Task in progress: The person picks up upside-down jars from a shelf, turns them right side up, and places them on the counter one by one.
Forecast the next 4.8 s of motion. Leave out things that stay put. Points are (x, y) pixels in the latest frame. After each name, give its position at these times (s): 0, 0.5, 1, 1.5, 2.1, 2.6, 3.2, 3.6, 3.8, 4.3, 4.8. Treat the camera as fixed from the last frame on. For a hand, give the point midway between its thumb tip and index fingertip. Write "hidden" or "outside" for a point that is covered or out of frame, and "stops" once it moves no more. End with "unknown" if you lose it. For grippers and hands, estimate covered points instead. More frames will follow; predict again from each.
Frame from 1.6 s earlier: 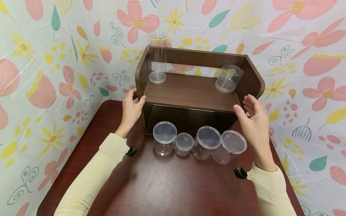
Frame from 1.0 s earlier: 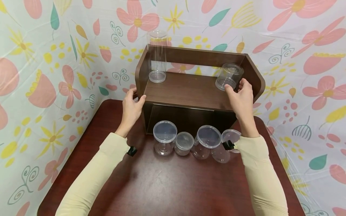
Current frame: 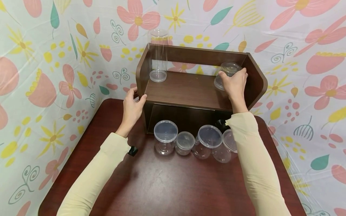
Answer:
short clear plastic jar with lid: (227, 76) (226, 76) (226, 76) (225, 76) (226, 78) (234, 87) (241, 104) (239, 112) (238, 115) (230, 119) (215, 123)
left hand: (149, 92) (149, 92) (149, 91) (149, 91) (149, 91) (149, 91) (150, 92) (148, 93) (145, 93) (142, 97) (155, 106)
right hand: (239, 68) (238, 65) (237, 65) (236, 65) (238, 68) (249, 78) (256, 97) (256, 106) (255, 109) (246, 113) (230, 116)

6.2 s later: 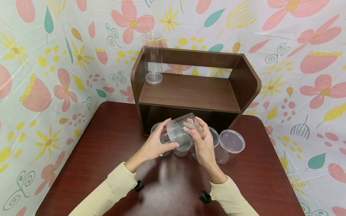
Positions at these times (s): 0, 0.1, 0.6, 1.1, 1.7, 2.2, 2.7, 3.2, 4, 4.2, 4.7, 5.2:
short clear plastic jar with lid: (183, 128) (181, 129) (179, 130) (177, 129) (164, 121) (150, 117) (139, 115) (134, 117) (134, 124) (135, 127) (140, 136) (142, 140)
left hand: (180, 131) (180, 131) (181, 131) (178, 130) (161, 122) (148, 116) (137, 113) (133, 114) (133, 121) (134, 125) (141, 133) (144, 136)
right hand: (198, 123) (196, 124) (195, 126) (194, 125) (228, 115) (256, 107) (255, 104) (247, 103) stops

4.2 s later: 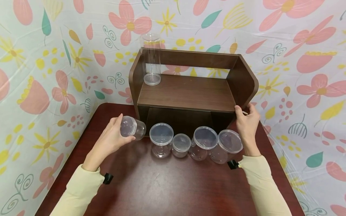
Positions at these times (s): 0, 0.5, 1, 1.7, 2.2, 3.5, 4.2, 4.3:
short clear plastic jar with lid: (134, 128) (139, 137) (141, 141) (143, 142) stops
left hand: (133, 126) (140, 134) (142, 137) (145, 139) (147, 140) (146, 134) (151, 107) (152, 103)

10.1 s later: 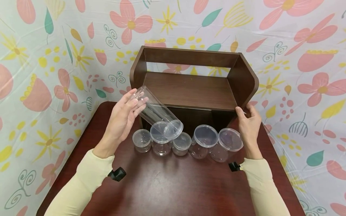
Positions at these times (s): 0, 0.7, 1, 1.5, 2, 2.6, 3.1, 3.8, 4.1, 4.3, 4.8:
tall narrow clear plastic jar with lid: (157, 113) (165, 117) (169, 119) (174, 122) (178, 126) (180, 127) (183, 127) (202, 122) (211, 121) (219, 120) (242, 118)
left hand: (142, 95) (150, 102) (152, 103) (157, 107) (161, 111) (162, 114) (162, 115) (147, 110) (140, 107) (137, 103) (139, 97)
right hand: (244, 106) (239, 118) (224, 125) (207, 133) (201, 136) (199, 138) (202, 137) (225, 130) (235, 128) (246, 126) (274, 118)

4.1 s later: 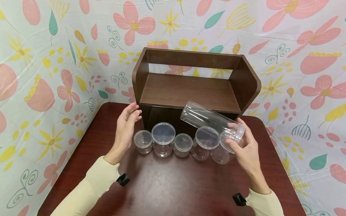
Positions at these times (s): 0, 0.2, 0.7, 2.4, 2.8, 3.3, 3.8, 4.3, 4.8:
tall narrow clear plastic jar with lid: (212, 122) (221, 121) (245, 120) (289, 119) (274, 128) (267, 132) (261, 138) (253, 144) (249, 147)
left hand: (142, 108) (139, 104) (141, 98) (146, 94) stops
right hand: (237, 130) (248, 128) (277, 120) (312, 106) (294, 115) (283, 121) (272, 127) (264, 134) (259, 138)

